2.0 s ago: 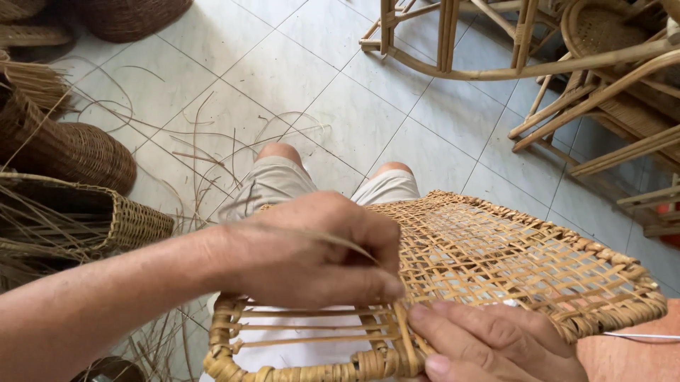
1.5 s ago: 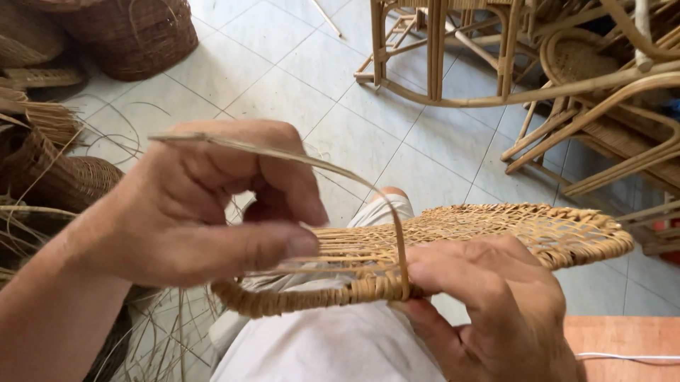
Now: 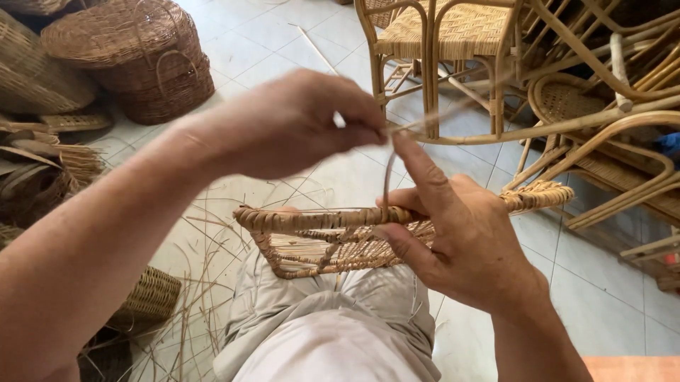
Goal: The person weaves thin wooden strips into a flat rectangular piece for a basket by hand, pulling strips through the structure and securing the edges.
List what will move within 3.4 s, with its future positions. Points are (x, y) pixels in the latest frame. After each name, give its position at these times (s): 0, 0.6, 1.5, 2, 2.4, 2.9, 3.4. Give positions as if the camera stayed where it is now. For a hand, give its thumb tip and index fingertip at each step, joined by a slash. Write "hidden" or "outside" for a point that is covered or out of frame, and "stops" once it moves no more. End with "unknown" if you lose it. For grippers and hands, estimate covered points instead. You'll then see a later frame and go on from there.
rectangular woven rattan panel: (372, 236) (374, 231) (380, 251) (370, 253) (364, 253) (354, 254) (360, 251)
long thin rattan strip: (398, 129) (344, 138) (376, 151) (355, 162) (303, 155) (403, 155) (299, 136)
left hand: (376, 138)/(385, 139) (305, 123)/(298, 126) (308, 60)/(305, 73) (328, 164)/(329, 161) (220, 131)/(228, 126) (285, 78)/(273, 89) (191, 95)/(203, 79)
right hand: (380, 227)/(404, 140) (381, 214)/(401, 199) (377, 229)/(409, 133) (375, 223)/(391, 146) (381, 230)/(395, 200) (375, 231)/(412, 128) (380, 237)/(382, 205)

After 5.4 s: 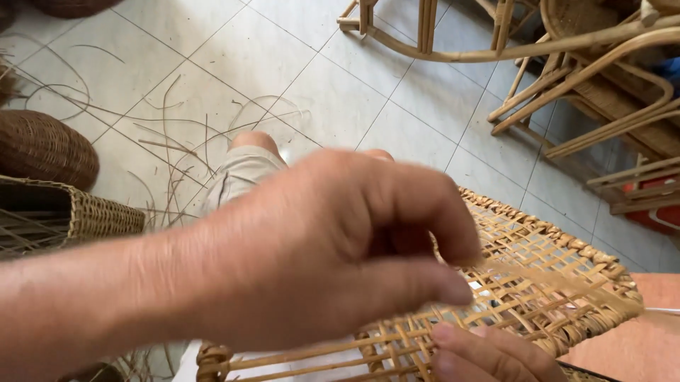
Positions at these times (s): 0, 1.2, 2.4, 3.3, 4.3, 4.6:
rectangular woven rattan panel: (467, 292) (471, 226) (402, 241) (388, 241) (387, 236) (393, 239)
long thin rattan strip: (499, 270) (505, 232) (549, 144) (445, 58) (327, 191) (343, 184)
left hand: (460, 285)/(456, 275) (455, 258)/(447, 252) (422, 191)/(393, 220) (245, 324)/(239, 332) (308, 258)/(315, 228) unknown
right hand: outside/(452, 333) (428, 320)/(475, 292) (433, 215)/(446, 105) (400, 164)/(434, 103) (405, 142)/(419, 115) (398, 139)/(413, 123)

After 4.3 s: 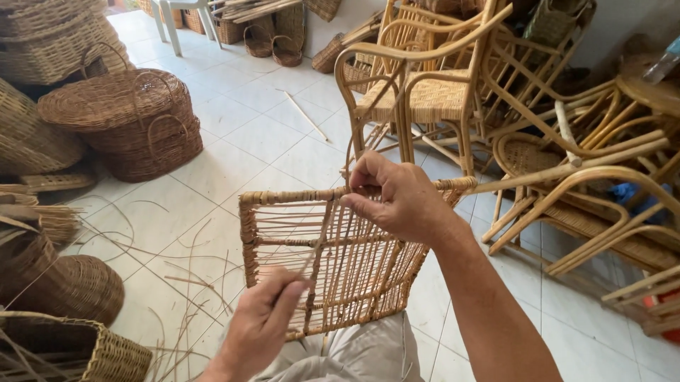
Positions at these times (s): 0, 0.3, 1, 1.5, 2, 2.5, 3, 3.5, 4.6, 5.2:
rectangular woven rattan panel: (345, 255) (349, 256) (344, 263) (350, 265) (351, 262) (352, 263) (349, 264) (350, 266) (330, 269) (344, 286)
long thin rattan strip: (317, 249) (324, 238) (348, 204) (343, 231) (348, 202) (345, 198) (339, 181) (353, 176) (320, 297) hidden
right hand: (348, 201)/(353, 188) (345, 200)/(351, 192) (347, 224)/(357, 199) (348, 227)/(362, 210) (353, 223)/(368, 209) (351, 219)/(363, 203) (349, 225)/(363, 210) (349, 225)/(364, 211) (338, 244)/(340, 229) (377, 357)/(367, 335)

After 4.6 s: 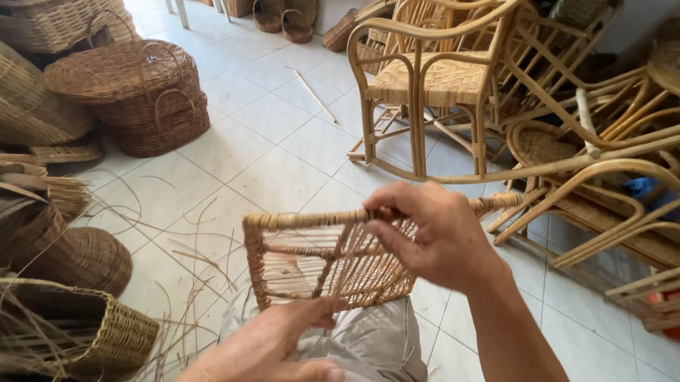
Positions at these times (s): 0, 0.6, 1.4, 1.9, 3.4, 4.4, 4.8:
rectangular woven rattan panel: (356, 255) (367, 272) (373, 264) (365, 223) (379, 223) (393, 250) (394, 225)
long thin rattan strip: (340, 281) hidden hidden (363, 318) (362, 246) (382, 294) (381, 250)
right hand: (366, 229)/(369, 213) (403, 347)/(392, 324) (399, 328)/(384, 313) (373, 259)/(360, 246) (372, 259)/(372, 237) (433, 292)/(414, 288) (400, 283)/(396, 260)

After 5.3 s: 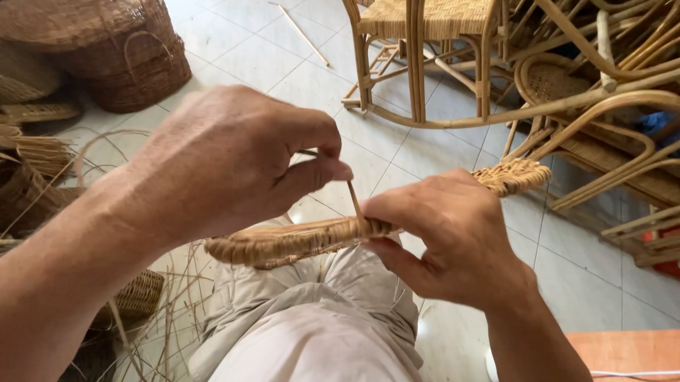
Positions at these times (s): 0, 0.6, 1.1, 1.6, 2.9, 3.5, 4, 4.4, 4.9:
rectangular woven rattan panel: (361, 231) (348, 219) (352, 229) (352, 235) (354, 237) (349, 250) (345, 248) stops
long thin rattan strip: (352, 193) (33, 139) (8, 87) (306, 129) (279, 105) (240, 126) (348, 138) (289, 76) (336, 112)
left hand: (349, 171)/(320, 161) (334, 170)/(268, 222) (347, 135)/(279, 178) (269, 83)/(259, 82) (38, 209)/(67, 245) outside (317, 172)/(323, 170) (185, 185)/(188, 188) (42, 198)/(51, 206)
right hand: (364, 233)/(367, 214) (364, 196)/(331, 159) (345, 195)/(334, 164) (349, 214)/(359, 202) (363, 203)/(361, 195) (361, 220)/(356, 207) (364, 224)/(350, 164) (360, 223)/(364, 188) (365, 218)/(358, 166)

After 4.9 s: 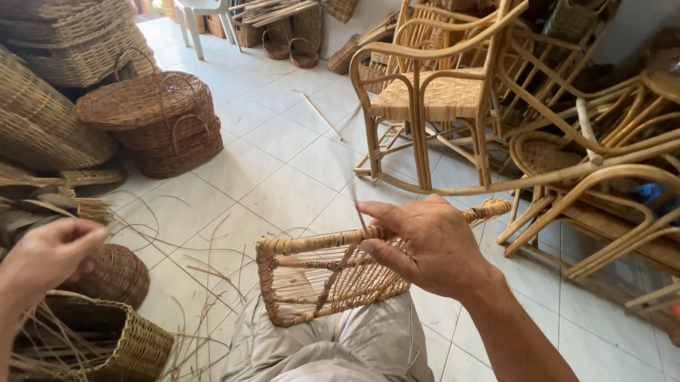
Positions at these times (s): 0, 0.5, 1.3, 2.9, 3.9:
long thin rattan strip: (345, 175) (418, 191) (326, 135) (385, 198) (381, 243)
left hand: (105, 240)/(109, 247) (213, 184)/(197, 151) (224, 12)/(235, 22) (326, 200)/(328, 193) (74, 147)/(55, 199)
right hand: (366, 246)/(361, 210) (366, 249)/(360, 219) (368, 248)/(365, 237) (369, 255)/(368, 188) (372, 254)/(374, 190)

